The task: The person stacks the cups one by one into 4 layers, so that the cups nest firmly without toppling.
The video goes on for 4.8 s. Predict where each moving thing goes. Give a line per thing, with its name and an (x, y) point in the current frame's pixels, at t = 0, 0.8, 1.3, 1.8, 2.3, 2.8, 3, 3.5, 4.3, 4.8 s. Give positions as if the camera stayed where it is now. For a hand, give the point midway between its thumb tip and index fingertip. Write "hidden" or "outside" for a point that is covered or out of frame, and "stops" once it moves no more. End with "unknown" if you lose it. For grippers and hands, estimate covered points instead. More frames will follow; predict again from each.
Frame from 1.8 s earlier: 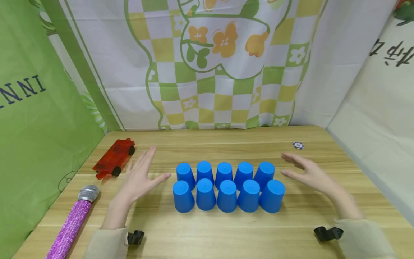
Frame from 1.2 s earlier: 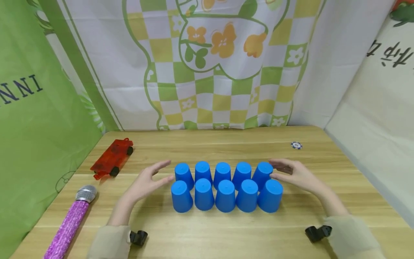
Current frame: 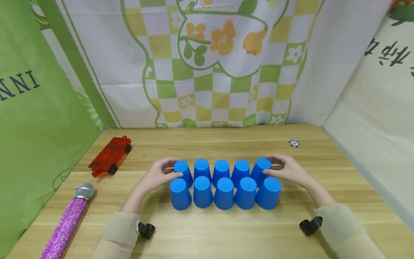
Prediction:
blue plastic cup: (182, 173) (175, 170) (172, 163) (177, 157) (184, 152) (191, 152) (194, 152) (201, 150) (209, 150) (213, 151)
blue plastic cup: (260, 171) (262, 159) (259, 155) (253, 153) (248, 151) (243, 149) (241, 149) (238, 150) (232, 151) (230, 151)
left hand: (186, 166) (177, 162) (174, 153) (179, 147) (187, 142) (195, 143) (198, 143) (204, 143) (213, 142) (217, 143)
right hand: (264, 164) (267, 149) (262, 145) (256, 145) (250, 142) (244, 142) (243, 143) (241, 142) (235, 142) (232, 142)

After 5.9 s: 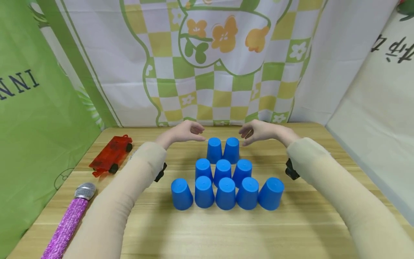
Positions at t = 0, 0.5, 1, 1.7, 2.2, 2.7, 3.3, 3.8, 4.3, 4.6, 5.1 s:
blue plastic cup: (204, 169) (204, 169) (204, 169) (204, 169) (203, 170) (203, 170) (203, 170) (200, 167) (193, 159) (192, 154) (197, 153)
blue plastic cup: (243, 171) (243, 171) (243, 171) (243, 171) (242, 172) (242, 171) (249, 161) (253, 151) stops
left hand: (207, 135) (199, 139) (200, 148) (206, 161) (208, 165) (209, 165) (208, 165) (204, 160) (196, 150) (196, 146) (201, 144)
right hand: (243, 139) (249, 143) (252, 153) (246, 163) (243, 165) (244, 166) (252, 151) (257, 142) unknown

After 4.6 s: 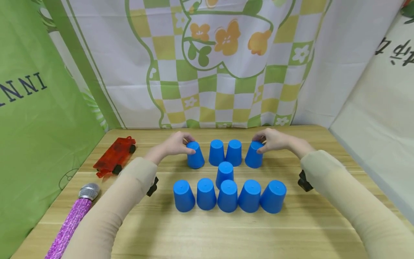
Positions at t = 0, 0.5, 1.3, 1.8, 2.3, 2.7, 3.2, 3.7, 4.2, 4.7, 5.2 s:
left hand: (198, 147) (203, 146) (204, 147) (199, 143) (187, 130) (178, 138) (174, 160) (177, 174) (182, 182) (189, 184) (188, 186)
right hand: (257, 146) (255, 146) (254, 147) (256, 144) (268, 135) (280, 143) (286, 160) (281, 177) (279, 186) (276, 187) (276, 188)

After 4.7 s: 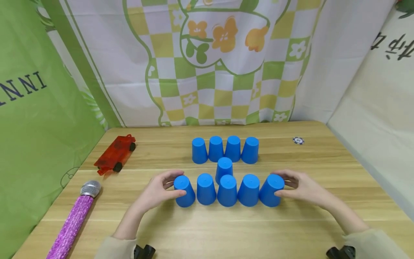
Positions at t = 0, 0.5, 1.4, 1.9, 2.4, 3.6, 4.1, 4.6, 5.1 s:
blue plastic cup: (184, 191) (184, 191) (180, 188) (174, 175) (172, 156) (198, 130) (203, 129) (208, 131) (207, 132)
blue plastic cup: (272, 191) (272, 191) (276, 187) (281, 168) (277, 148) (251, 129) (245, 129) stops
left hand: (188, 180) (188, 182) (182, 177) (176, 164) (175, 147) (200, 120) (205, 120) (211, 122) (210, 123)
right hand: (274, 182) (274, 183) (279, 176) (284, 157) (282, 137) (253, 119) (249, 120) (246, 122) (246, 123)

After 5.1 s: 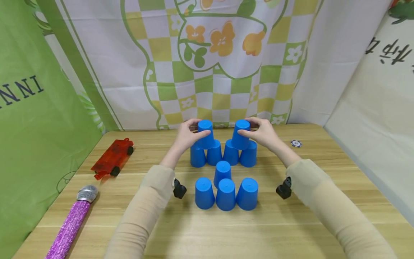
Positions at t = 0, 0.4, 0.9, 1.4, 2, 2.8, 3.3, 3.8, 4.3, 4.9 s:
blue plastic cup: (247, 194) (247, 194) (247, 194) (247, 194) (247, 194) (247, 194) (247, 194) (247, 194) (247, 194) (260, 178)
left hand: (208, 126) (208, 126) (207, 126) (207, 126) (194, 125) (184, 156) (200, 172) (209, 182) stops

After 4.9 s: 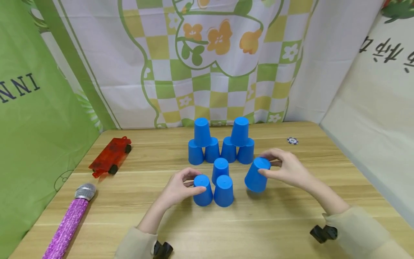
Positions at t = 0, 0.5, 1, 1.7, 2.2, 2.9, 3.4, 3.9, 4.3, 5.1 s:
blue plastic cup: (257, 175) (263, 125) (239, 108) (223, 116) (220, 127) (219, 131) stops
right hand: (261, 164) (269, 114) (245, 97) (225, 106) (221, 117) (220, 122) (222, 120) (221, 118) (224, 111) (247, 135)

